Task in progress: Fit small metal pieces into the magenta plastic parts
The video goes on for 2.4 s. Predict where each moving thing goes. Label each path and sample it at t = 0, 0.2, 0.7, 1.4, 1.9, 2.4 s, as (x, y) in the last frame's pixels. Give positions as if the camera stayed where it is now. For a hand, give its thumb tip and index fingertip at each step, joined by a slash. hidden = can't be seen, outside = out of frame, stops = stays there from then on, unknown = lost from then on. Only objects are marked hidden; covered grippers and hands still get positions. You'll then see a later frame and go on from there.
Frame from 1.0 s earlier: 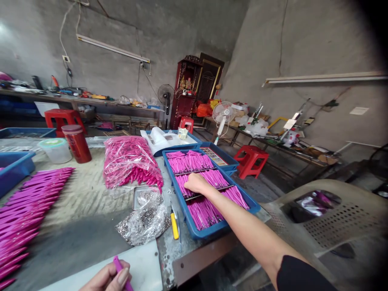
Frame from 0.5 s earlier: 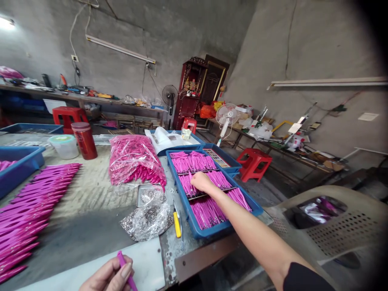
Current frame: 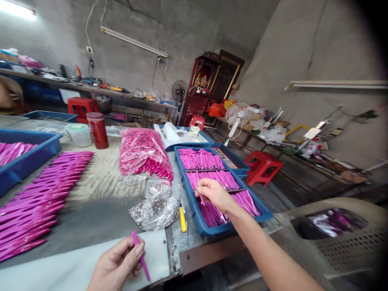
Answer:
magenta plastic tapered part: (141, 255) (151, 251) (149, 258) (148, 260) (149, 260) (148, 256)
magenta plastic tapered part: (200, 191) (182, 221) (156, 256) (152, 256) (152, 259) (150, 254)
left hand: (148, 245)/(144, 257) (157, 242)/(155, 247) (153, 243)/(154, 251) (152, 246)/(154, 252) (154, 248)/(154, 256) (153, 243)/(152, 253)
right hand: (197, 189)/(199, 193) (179, 222)/(185, 221) (149, 259)/(157, 258) (149, 258)/(155, 266) (149, 260)/(155, 269) (145, 255)/(152, 262)

